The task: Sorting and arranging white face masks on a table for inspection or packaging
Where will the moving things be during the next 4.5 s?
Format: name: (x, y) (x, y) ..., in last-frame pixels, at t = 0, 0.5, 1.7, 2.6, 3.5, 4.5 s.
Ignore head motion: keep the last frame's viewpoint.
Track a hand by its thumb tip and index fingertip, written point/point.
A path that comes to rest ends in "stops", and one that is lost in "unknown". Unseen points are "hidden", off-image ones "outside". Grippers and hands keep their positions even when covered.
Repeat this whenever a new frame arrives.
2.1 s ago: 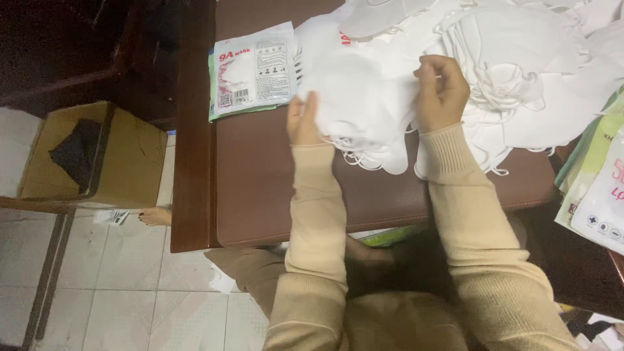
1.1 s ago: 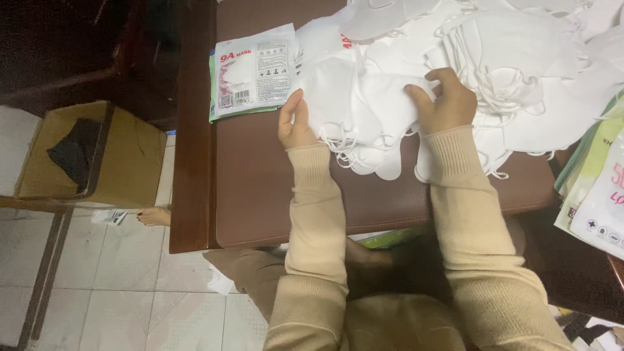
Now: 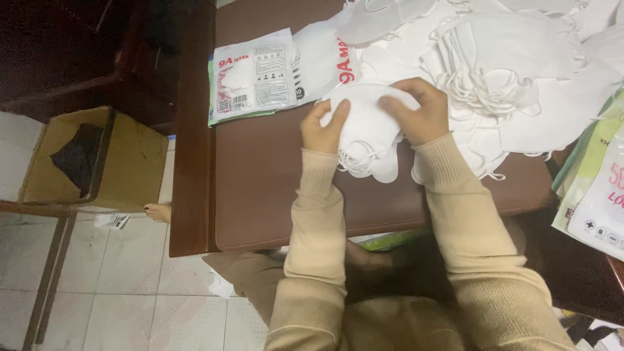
stack of white face masks: (361, 122) (323, 101) (356, 115) (340, 117) (306, 98) (358, 116)
white face mask: hidden (386, 108) (364, 103) hidden hidden hidden
white face mask: hidden hidden hidden hidden (367, 122) (362, 108)
left hand: (348, 102)/(341, 99) (300, 102)/(277, 95) (331, 101)/(330, 100) (309, 98)/(305, 99) (279, 99)/(285, 101) (328, 99)/(336, 100)
right hand: (379, 100)/(391, 89) (394, 107)/(410, 83) (407, 78)/(414, 62) (392, 92)/(402, 87) (379, 108)/(384, 102) (393, 86)/(397, 79)

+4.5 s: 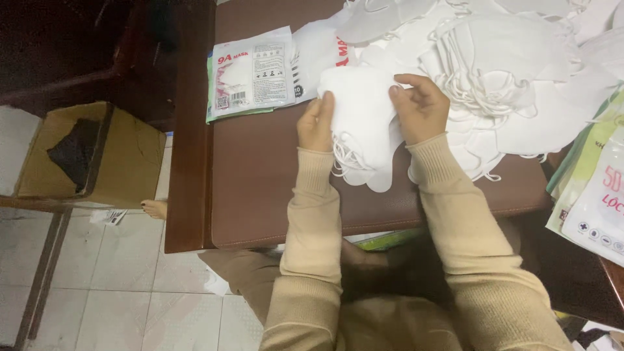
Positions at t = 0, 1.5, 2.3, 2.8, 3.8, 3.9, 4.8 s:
stack of white face masks: (359, 115) (358, 117) (320, 110) (318, 108) (322, 105) (309, 102) (347, 107)
white face mask: hidden hidden (364, 112) (357, 111) (327, 99) hidden hidden
white face mask: hidden hidden hidden hidden hidden (365, 115) (351, 99)
left hand: (329, 97)/(337, 99) (322, 101)/(322, 100) (306, 107)/(298, 94) (304, 107)/(298, 96) (309, 103)/(301, 98) (299, 102)/(283, 99) (326, 98)/(331, 94)
right hand: (395, 86)/(399, 79) (391, 93)/(395, 82) (360, 116)/(383, 83) (352, 113)/(367, 88) (369, 93)/(381, 78) (357, 106)/(376, 80) (380, 80)/(385, 78)

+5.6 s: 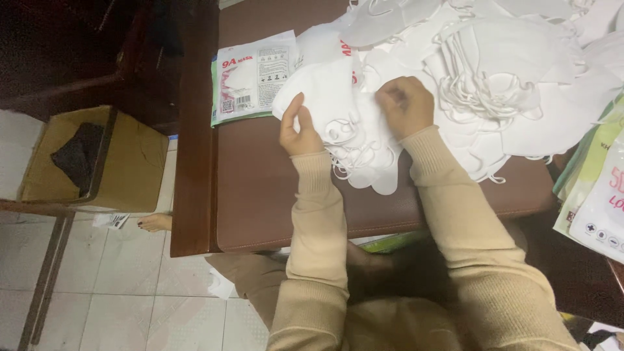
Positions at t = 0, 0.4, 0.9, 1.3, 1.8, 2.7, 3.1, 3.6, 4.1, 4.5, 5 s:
stack of white face masks: (318, 99) (317, 100) (335, 104) (306, 98) (294, 96) (308, 100) (309, 98) (338, 109) (320, 99) (310, 98) (336, 112)
white face mask: (375, 122) (372, 120) (365, 95) hidden hidden hidden hidden hidden hidden hidden hidden
white face mask: hidden hidden hidden (362, 123) (392, 70) hidden hidden hidden hidden hidden hidden
white face mask: hidden hidden hidden hidden hidden (360, 133) (387, 85) (344, 107) hidden hidden hidden
white face mask: hidden hidden hidden hidden hidden hidden hidden hidden (367, 138) (394, 85) (408, 96)
left hand: (303, 109)/(300, 96) (302, 109)/(299, 98) (318, 101)/(317, 95) (291, 110)/(256, 105) (283, 113)/(276, 103) (288, 97)/(283, 99) (293, 113)/(258, 100) (319, 104)/(317, 100) (299, 106)/(276, 93) (289, 113)/(287, 101) (320, 108)/(317, 101)
right hand: (380, 94)/(381, 91) (372, 102)/(374, 101) (403, 75)/(412, 72) (361, 111)/(373, 93) (409, 73)/(420, 73) (361, 124)/(370, 107) (418, 73)/(428, 69) (391, 83)/(399, 61) (367, 120)/(369, 110) (433, 68)/(439, 57) (439, 65)/(430, 41)

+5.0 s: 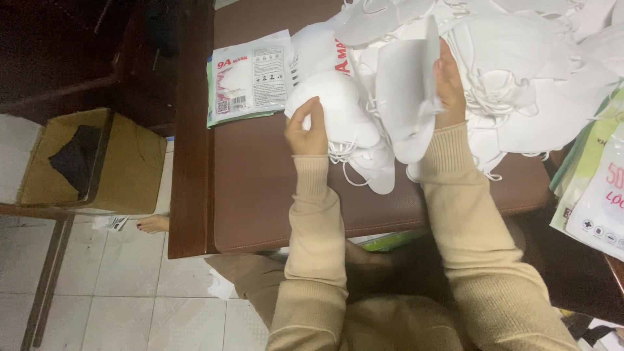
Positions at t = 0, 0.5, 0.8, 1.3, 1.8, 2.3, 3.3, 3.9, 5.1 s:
stack of white face masks: (333, 110) (347, 113) (345, 119) (335, 108) (359, 119) (349, 112) (348, 114) (311, 108) (310, 103)
white face mask: (405, 93) (446, 89) (376, 107) hidden hidden hidden hidden hidden hidden
white face mask: hidden hidden hidden (417, 92) (367, 117) hidden hidden hidden hidden
white face mask: hidden hidden hidden (423, 167) (423, 167) (423, 167) (352, 109) hidden hidden
left hand: (317, 106)/(314, 99) (334, 103)/(332, 97) (314, 100)/(331, 99) (310, 107)/(308, 97) (341, 104)/(340, 104) (326, 103)/(325, 104) (327, 106)/(323, 102) (285, 106)/(284, 95) (281, 99)/(279, 98)
right hand: (436, 60)/(426, 36) (461, 102)/(446, 52) (398, 78)/(401, 63) (452, 58)/(459, 42) (388, 83)/(388, 71) (420, 154)/(436, 117) (384, 63)/(381, 63) (387, 88)/(396, 81) (375, 111)/(378, 108)

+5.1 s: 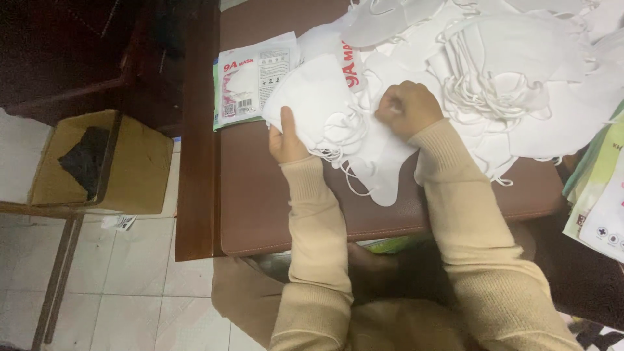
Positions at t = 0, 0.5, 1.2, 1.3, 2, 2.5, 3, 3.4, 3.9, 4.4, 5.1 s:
stack of white face masks: (314, 105) (308, 104) (353, 118) (341, 112) (355, 112) (407, 102) (401, 100) (389, 101) (388, 100) (388, 94) (391, 95)
white face mask: (382, 151) (388, 98) (360, 115) hidden hidden hidden hidden hidden hidden hidden hidden
white face mask: hidden hidden hidden (402, 104) (442, 111) (416, 94) hidden hidden hidden hidden hidden
white face mask: hidden hidden hidden hidden hidden hidden (512, 55) (443, 56) (390, 85) hidden hidden
left hand: (285, 101)/(283, 101) (281, 111)/(278, 103) (329, 107)/(327, 103) (317, 107)/(311, 101) (334, 110)/(338, 97) (387, 73)/(391, 69) (386, 83)/(383, 79) (368, 81)/(369, 72) (369, 82)/(370, 90) (369, 88)/(361, 77) (371, 88)/(361, 74)
right hand: (380, 112)/(382, 109) (421, 61)/(420, 63) (403, 72)/(405, 69) (404, 99)/(426, 77) (479, 66)/(486, 65) (512, 30)/(509, 28) (558, 46)/(564, 38) (489, 28)/(499, 22) (417, 58)/(425, 53) (511, 30)/outside (539, 35)/(545, 24)

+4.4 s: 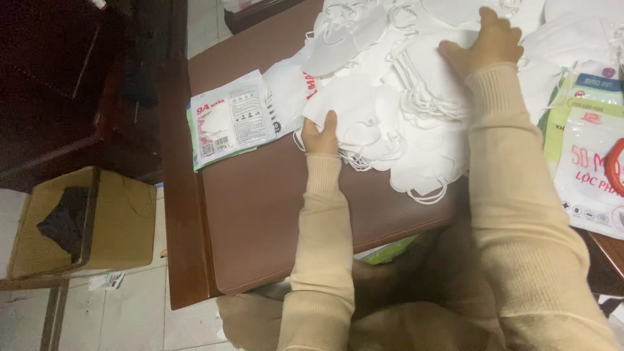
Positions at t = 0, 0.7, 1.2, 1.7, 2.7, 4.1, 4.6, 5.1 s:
stack of white face masks: (349, 115) (352, 115) (358, 114) (298, 100) (337, 116) (339, 118) (299, 108) (293, 108)
white face mask: (439, 66) (440, 63) (363, 96) hidden hidden hidden hidden hidden
white face mask: hidden hidden hidden (365, 117) (340, 106) hidden hidden hidden
white face mask: hidden hidden hidden hidden hidden hidden (362, 127) (381, 85)
left hand: (331, 112)/(322, 103) (332, 112)/(321, 100) (325, 102)/(330, 97) (286, 114)/(271, 103) (321, 112)/(314, 105) (327, 112)/(323, 106) (281, 121)/(232, 124) (277, 123)/(270, 114)
right hand: (445, 45)/(482, 13) (470, 45)/(473, 35) (374, 78)/(388, 82) (365, 112)/(379, 90) (360, 82)/(364, 85) (369, 87)/(381, 59) (361, 125)/(363, 105) (397, 72)/(408, 71)

